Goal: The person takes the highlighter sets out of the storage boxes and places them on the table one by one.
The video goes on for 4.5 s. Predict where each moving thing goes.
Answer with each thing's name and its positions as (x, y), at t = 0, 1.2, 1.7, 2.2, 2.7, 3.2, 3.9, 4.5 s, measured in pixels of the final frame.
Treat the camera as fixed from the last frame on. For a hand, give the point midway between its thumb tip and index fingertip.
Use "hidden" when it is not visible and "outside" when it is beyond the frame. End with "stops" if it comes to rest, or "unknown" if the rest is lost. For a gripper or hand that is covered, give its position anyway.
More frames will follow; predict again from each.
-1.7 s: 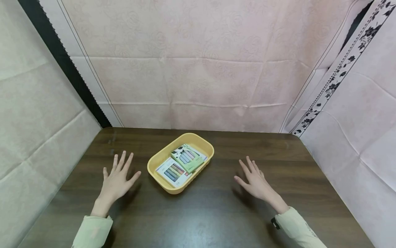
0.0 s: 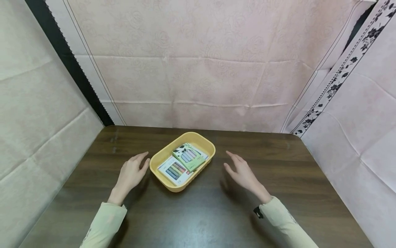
left hand: (147, 156) (157, 154) (159, 154) (163, 155) stops
right hand: (224, 157) (210, 158) (208, 156) (205, 154) (202, 152) (199, 150) (196, 148) (195, 149)

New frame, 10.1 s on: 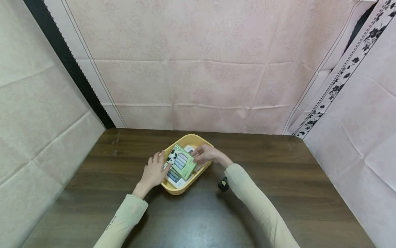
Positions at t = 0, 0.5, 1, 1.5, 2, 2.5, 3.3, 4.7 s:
green highlighter box with panda print: (182, 162) (183, 162) (184, 162) (188, 161) (190, 159) (191, 158) (193, 157) (203, 158)
right hand: (191, 159) (192, 159) (194, 158) (197, 157) (200, 155) (201, 155) (203, 156) (214, 157)

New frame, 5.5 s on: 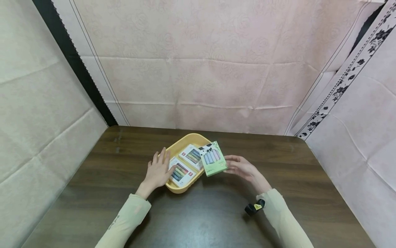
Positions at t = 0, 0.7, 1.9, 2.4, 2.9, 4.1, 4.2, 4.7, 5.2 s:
green highlighter box with panda print: (213, 158) (218, 160) (227, 160) (232, 161) (236, 165) (236, 172) stops
right hand: (222, 161) (228, 163) (237, 165) (242, 166) (245, 169) (247, 175) (247, 175) (245, 177) (245, 179)

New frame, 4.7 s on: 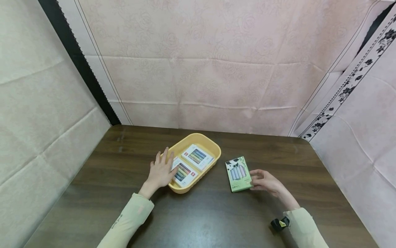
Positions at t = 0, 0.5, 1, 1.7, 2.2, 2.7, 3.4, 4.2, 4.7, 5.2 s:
right hand: (248, 178) (248, 180) (249, 182) (249, 182) (249, 182) (249, 182) (250, 181) (247, 177) (244, 175) (238, 172)

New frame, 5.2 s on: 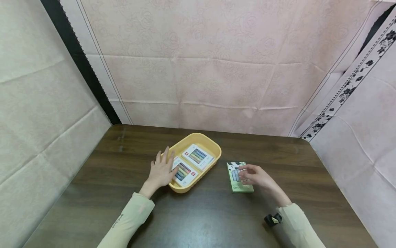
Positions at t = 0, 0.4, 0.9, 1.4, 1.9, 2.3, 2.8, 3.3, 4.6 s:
right hand: (239, 172) (233, 168) (226, 164) (220, 162) (213, 160) (207, 159) (202, 157) (198, 156) (188, 160)

